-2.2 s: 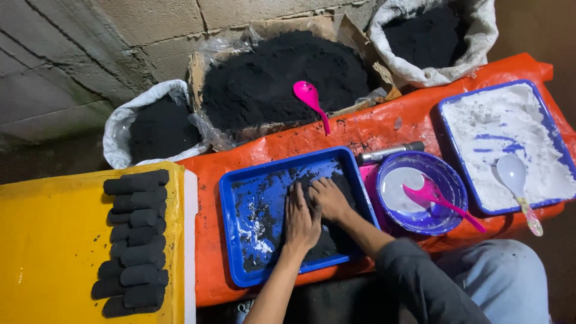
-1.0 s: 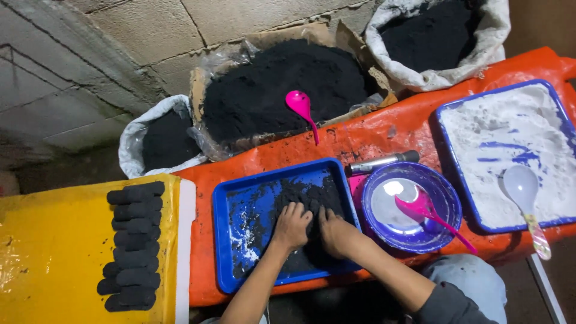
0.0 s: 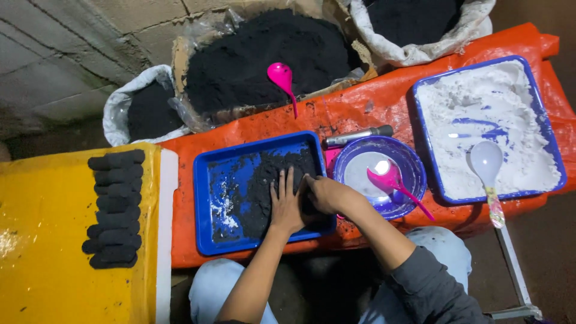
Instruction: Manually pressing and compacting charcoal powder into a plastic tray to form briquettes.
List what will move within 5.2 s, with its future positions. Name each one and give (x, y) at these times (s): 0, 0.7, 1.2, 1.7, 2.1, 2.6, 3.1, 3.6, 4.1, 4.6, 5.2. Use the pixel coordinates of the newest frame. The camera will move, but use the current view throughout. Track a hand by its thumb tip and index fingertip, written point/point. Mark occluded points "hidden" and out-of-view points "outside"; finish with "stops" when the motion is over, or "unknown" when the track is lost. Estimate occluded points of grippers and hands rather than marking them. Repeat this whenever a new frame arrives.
left hand: (316, 215)/(306, 175) (265, 209)/(260, 214) (271, 212)/(272, 211) (255, 207)/(258, 201) (243, 205)/(246, 200) (245, 204)/(245, 191) (267, 200)/(256, 178) (266, 198)/(254, 175) (252, 185)/(244, 174) (276, 184)/(276, 167) (284, 181)/(282, 191)
right hand: (311, 197)/(308, 180) (313, 229)/(317, 224) (280, 223)/(285, 220) (265, 224)/(260, 226) (240, 234)/(240, 232) (262, 197)/(259, 191) (266, 218)/(259, 177) (285, 202)/(283, 183) (274, 174)/(289, 150) (283, 192)/(286, 186) (297, 207)/(292, 182)

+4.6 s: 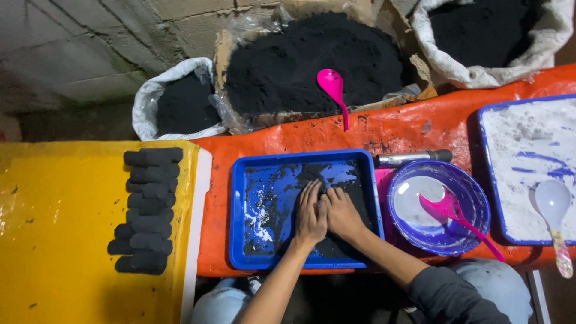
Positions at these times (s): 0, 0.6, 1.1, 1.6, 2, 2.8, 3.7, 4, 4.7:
left hand: (322, 202)/(321, 182) (329, 198)/(325, 208) (312, 196)/(317, 190) (310, 198)/(314, 183) (296, 201)/(293, 186) (307, 193)/(313, 182) (326, 202)/(328, 201) (329, 200)/(327, 201) (309, 187)/(310, 169)
right hand: (321, 208)/(324, 201) (337, 226)/(333, 198) (308, 244)/(319, 190) (317, 214)/(316, 199) (321, 210)/(335, 177) (315, 211)/(315, 202) (343, 216)/(342, 201) (347, 207)/(347, 189) (305, 222)/(307, 178)

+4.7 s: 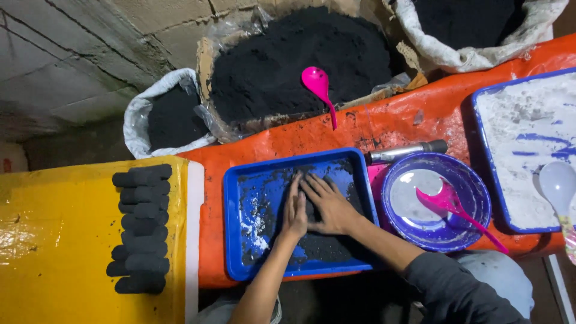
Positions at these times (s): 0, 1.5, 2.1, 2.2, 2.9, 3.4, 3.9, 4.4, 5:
damp black charcoal mixture: (317, 209) (323, 205) (321, 204) (314, 206) (318, 209) (320, 209) (318, 205) (322, 203) (325, 198)
left hand: (301, 193)/(301, 173) (328, 204)/(325, 208) (310, 212)/(307, 178) (297, 199)/(294, 171) (311, 212)/(307, 189) (316, 209)/(307, 187) (307, 205)/(303, 186) (327, 214)/(322, 190) (336, 199)/(331, 200)
right hand: (301, 228)/(299, 183) (337, 196)/(335, 190) (303, 220)/(315, 173) (301, 226)/(306, 174) (313, 214)/(308, 206) (309, 249)/(306, 208) (313, 215)/(310, 201) (347, 194)/(326, 167) (342, 191)/(336, 180)

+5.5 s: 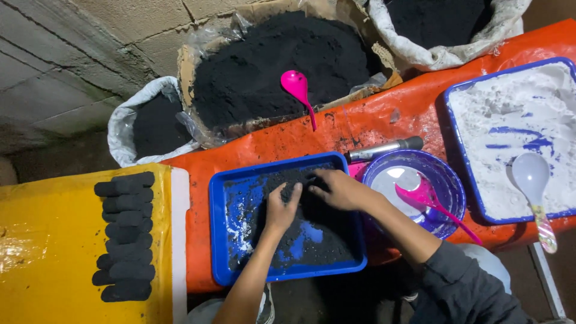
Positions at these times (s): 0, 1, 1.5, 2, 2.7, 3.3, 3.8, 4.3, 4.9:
damp black charcoal mixture: (304, 200) (298, 203) (298, 203) (297, 203) (293, 206) (298, 214) (288, 214) (294, 212) (286, 213)
left hand: (298, 183)/(295, 199) (309, 204)/(295, 193) (312, 203)/(299, 194) (308, 202)/(295, 195) (279, 202)/(271, 186) (281, 213)/(279, 191) (273, 219)/(267, 200) (241, 204)/(244, 191) (253, 207)/(257, 198)
right hand: (311, 189)/(311, 183) (309, 211)/(305, 187) (307, 208)/(303, 186) (304, 206)/(304, 193) (295, 202)/(298, 172) (294, 235)/(290, 213) (295, 227)/(289, 196) (254, 255)/(251, 248) (299, 203)/(307, 200)

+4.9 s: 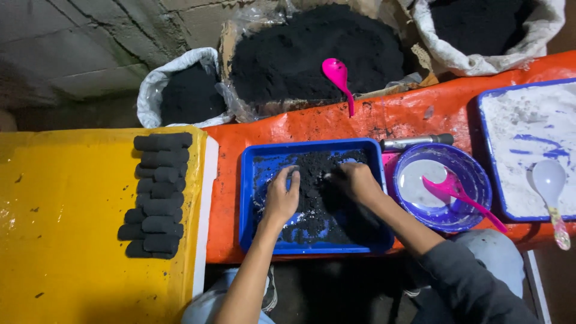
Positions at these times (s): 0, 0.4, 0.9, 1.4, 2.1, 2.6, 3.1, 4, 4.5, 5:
left hand: (297, 173)/(298, 167) (305, 180)/(304, 172) (307, 180)/(308, 174) (302, 179)/(302, 163) (299, 170)/(301, 157) (315, 178)/(321, 161) (314, 178)/(311, 162) (342, 195)/(339, 177) (345, 177)/(335, 184) (322, 221)/(322, 183)
right hand: (331, 181)/(339, 179) (347, 187)/(335, 168) (334, 179)/(330, 169) (304, 195)/(308, 163) (324, 191)/(324, 168) (321, 192)/(321, 170) (312, 182)/(318, 179) (353, 198)/(347, 196) (351, 197)/(348, 182) (322, 217)/(318, 176)

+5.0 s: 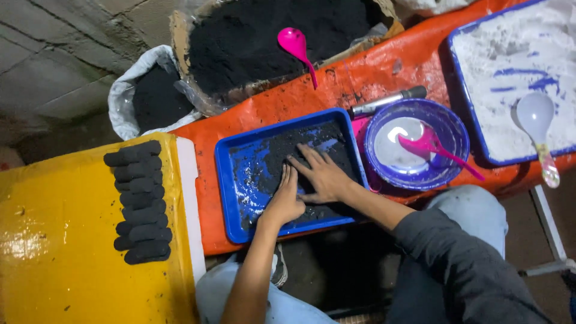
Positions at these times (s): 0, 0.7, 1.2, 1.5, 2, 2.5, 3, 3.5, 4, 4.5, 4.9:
damp black charcoal mixture: (304, 173) (302, 169) (298, 169) (300, 170) (304, 174) (298, 170) (300, 175) (298, 174) (300, 176) (297, 163) (297, 165)
left hand: (298, 203)/(294, 166) (294, 195)/(288, 157) (279, 155)/(277, 142) (272, 155)/(285, 142) (269, 158)/(282, 149) (269, 157)/(280, 150) (272, 163)/(279, 148) (265, 162)/(274, 151) (269, 180)/(273, 160) (271, 177)/(275, 159) (272, 170)/(273, 153)
right hand: (299, 199)/(289, 160) (301, 169)/(302, 165) (300, 147)/(310, 129) (299, 174)/(298, 154) (298, 165)/(302, 160) (288, 175)/(305, 137) (291, 189)/(288, 153) (297, 183)/(294, 164) (289, 210)/(277, 174) (300, 180)/(298, 137) (284, 184)/(275, 148)

